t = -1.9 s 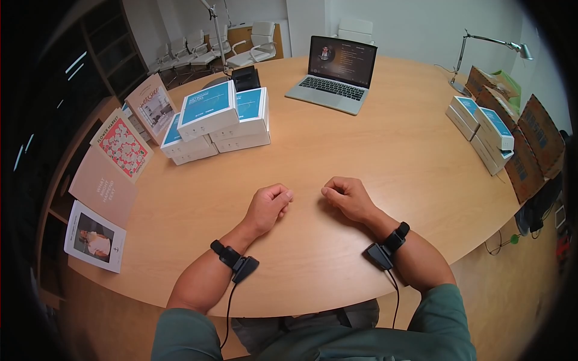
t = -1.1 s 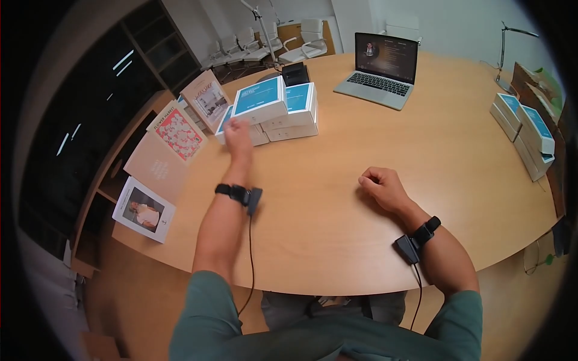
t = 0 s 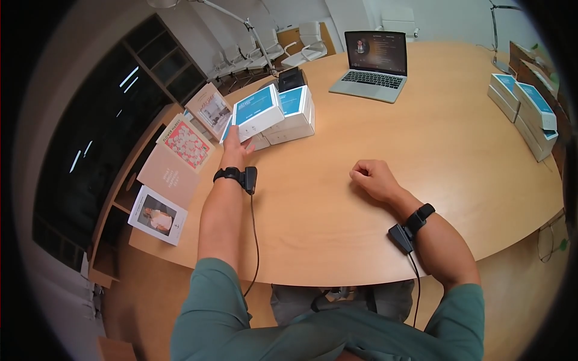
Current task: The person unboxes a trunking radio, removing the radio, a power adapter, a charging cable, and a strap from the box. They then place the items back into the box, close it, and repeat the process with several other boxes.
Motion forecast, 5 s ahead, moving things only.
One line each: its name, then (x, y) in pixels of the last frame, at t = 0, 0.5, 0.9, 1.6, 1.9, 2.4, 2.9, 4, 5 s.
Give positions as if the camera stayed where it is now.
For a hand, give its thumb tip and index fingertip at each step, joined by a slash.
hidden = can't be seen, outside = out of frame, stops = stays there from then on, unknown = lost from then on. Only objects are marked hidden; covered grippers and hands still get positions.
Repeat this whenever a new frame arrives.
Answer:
white box with blue lid: (257, 111) (313, 146) (340, 178) (330, 196) (336, 197) stops
coiled black charging cable: hidden hidden hidden (336, 184) (336, 184) (341, 184) (245, 165) (232, 184) (232, 184)
narrow white packet: hidden hidden hidden (328, 183) (328, 183) (328, 183) (328, 183) (344, 178) (242, 181)
left hand: (236, 123)/(238, 128) (275, 162)/(287, 157) (308, 210)/(318, 181) (292, 129)/(286, 115) (320, 169)/(322, 157) (330, 192)/(328, 187) (243, 172)/(241, 174) (332, 184)/(328, 184) (318, 180)/(320, 177)
right hand: (352, 173)/(355, 177) (357, 153)/(360, 142) (367, 150)/(367, 146) (362, 164)/(357, 145) (371, 156)/(372, 131) (368, 160)/(362, 138) (365, 162)/(360, 157) stops

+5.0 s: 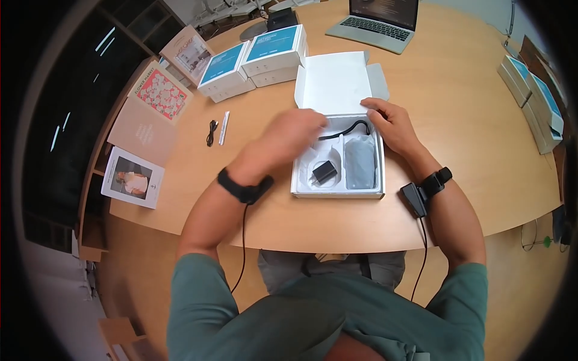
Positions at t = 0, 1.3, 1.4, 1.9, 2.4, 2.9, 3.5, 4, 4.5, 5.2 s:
white box with blue lid: (338, 150) (338, 150) (338, 150) (338, 150) (338, 150) (338, 150) (338, 150) (338, 150) (338, 150) (339, 138)
black wrist strap: (345, 131) (236, 124) stops
black power adapter: (324, 171) (324, 171) (324, 171) (324, 160) (198, 138) stops
radio in translucent bag: (360, 163) (360, 163) (360, 163) (360, 163) (360, 163) (360, 163) (365, 149) (185, 171) (180, 170) (180, 170)
left hand: (316, 128)/(318, 124) (233, 114)/(227, 114) (247, 114)/(241, 112) (318, 168)/(313, 152) (200, 137)/(191, 139) (341, 153)/(340, 135) (361, 169)/(352, 143) (184, 161)/(184, 157) (215, 137)/(216, 133) (297, 109)/(299, 85)
right hand: (370, 113)/(363, 105) (373, 112)/(365, 104) (373, 112)/(365, 104) (372, 112)/(364, 104) (371, 112)/(365, 105) (368, 117)/(363, 107) (368, 116)/(362, 106) (368, 117)/(362, 106) (370, 112)/(373, 82) (385, 103)/(372, 88)

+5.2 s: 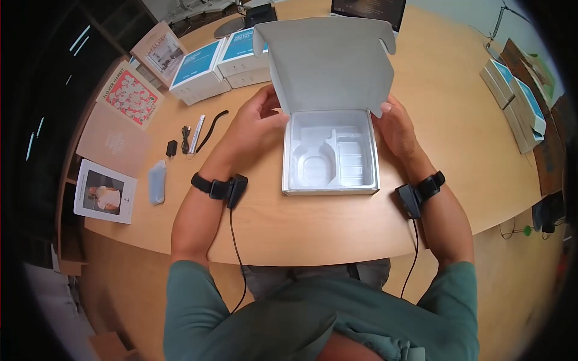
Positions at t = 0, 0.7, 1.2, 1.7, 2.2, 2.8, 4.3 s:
white box with blue lid: (331, 143) (326, 145) (328, 146) (323, 160) (325, 147) (317, 118) (325, 93)
left hand: (285, 112)/(285, 85) (286, 124)/(287, 97) (286, 127)/(286, 103) (283, 132)/(290, 117) (301, 124)/(304, 107) (267, 109)/(272, 74) (245, 100)/(256, 78)
right hand: (380, 106)/(365, 90) (369, 107)/(353, 96) (371, 126)/(358, 124) (363, 119)/(351, 111) (372, 107)/(367, 107) (364, 129)/(358, 96) (358, 124)/(359, 92)

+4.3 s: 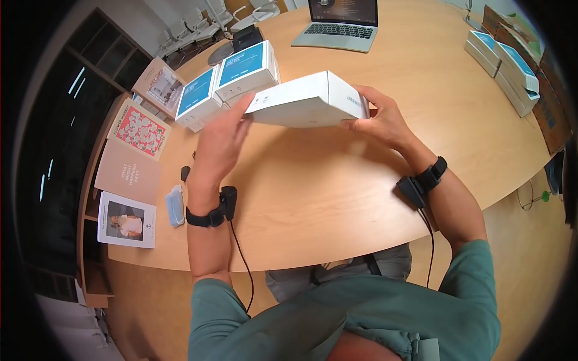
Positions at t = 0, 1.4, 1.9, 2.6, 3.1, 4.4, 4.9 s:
white box with blue lid: (307, 101) (455, 93) (499, 104) (495, 106) stops
white box with blue lid: (246, 69) (246, 69) (246, 69) (246, 69) (248, 66) (336, 158) (338, 155)
left hand: (242, 120)/(248, 99) (294, 168)/(292, 145) (298, 164)/(298, 147) (258, 103)/(249, 76) (249, 87)/(246, 72) (319, 130)/(331, 121) (284, 144)/(289, 124)
right hand: (348, 123)/(344, 93) (437, 113)/(434, 87) (495, 122)/(494, 101) (358, 136)/(349, 130) (359, 131)/(351, 129) (355, 144)/(344, 106) (355, 113)/(350, 99)

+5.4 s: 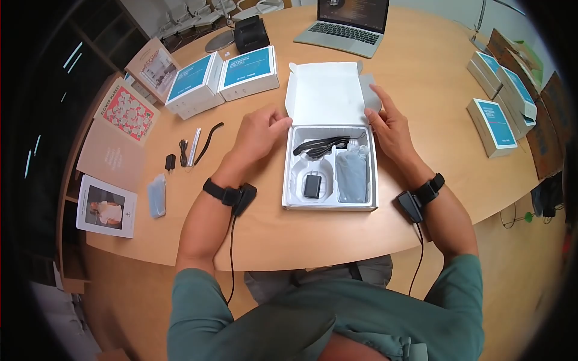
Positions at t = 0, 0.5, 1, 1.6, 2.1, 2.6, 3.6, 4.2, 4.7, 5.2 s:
coiled black charging cable: (322, 150) (326, 147) (214, 123) (221, 136) stops
black wrist strap: (314, 143) (314, 143) (314, 143) (317, 146) (315, 156) (320, 156) (214, 147) stops
narrow white packet: hidden hidden (318, 153) (318, 153) (318, 153) (318, 153) (333, 148) (237, 108) (238, 128) (238, 128)
black power adapter: (312, 186) (312, 186) (312, 186) (312, 186) (312, 186) (312, 186) (312, 186) (312, 186) (310, 200) (219, 119)
left hand: (288, 122)/(281, 124) (313, 157)/(308, 150) (209, 123)/(204, 123) (300, 149)/(298, 145) (298, 153)/(293, 150) (309, 161)/(304, 157) (310, 159)/(313, 152) (235, 118)/(233, 109) (313, 190)/(302, 178) (226, 127)/(213, 124)
right hand: (367, 111)/(374, 88) (353, 133)/(348, 120) (353, 130)/(347, 120) (354, 131)/(347, 119) stops

